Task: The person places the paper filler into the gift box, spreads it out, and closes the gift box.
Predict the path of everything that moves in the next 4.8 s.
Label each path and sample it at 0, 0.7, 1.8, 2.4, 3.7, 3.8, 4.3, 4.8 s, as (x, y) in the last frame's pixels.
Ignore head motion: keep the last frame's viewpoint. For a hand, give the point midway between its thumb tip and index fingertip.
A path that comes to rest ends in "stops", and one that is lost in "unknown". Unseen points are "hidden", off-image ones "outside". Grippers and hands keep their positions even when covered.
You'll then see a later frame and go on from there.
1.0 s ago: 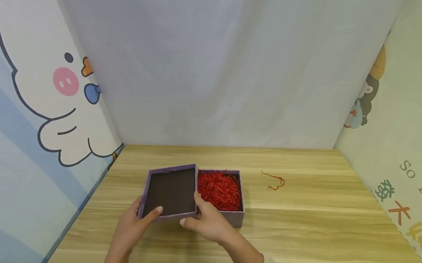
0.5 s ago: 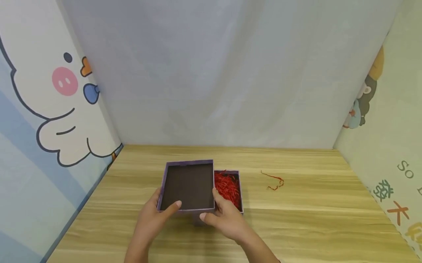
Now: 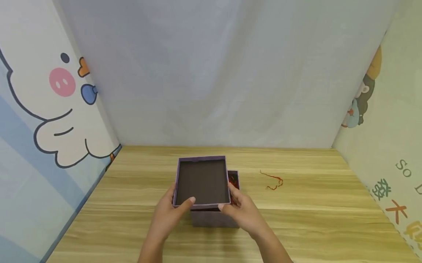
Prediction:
purple gift box lid with bow: (202, 183) (217, 175) (224, 170) (225, 178) (222, 180) (221, 182) (219, 187) (218, 187)
left hand: (184, 186) (195, 178) (199, 174) (200, 178) (204, 181) (203, 183) (200, 188) (200, 188)
right hand: (221, 189) (236, 180) (240, 170) (239, 176) (233, 182) (232, 184) (227, 188) unknown

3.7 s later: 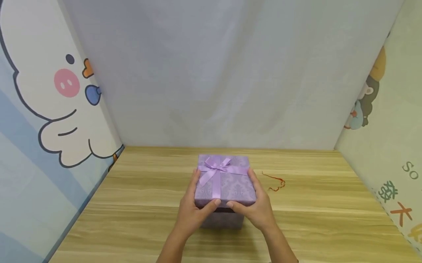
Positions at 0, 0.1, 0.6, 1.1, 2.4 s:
purple gift box lid with bow: (224, 180) (223, 183) (221, 187) (219, 188) hidden

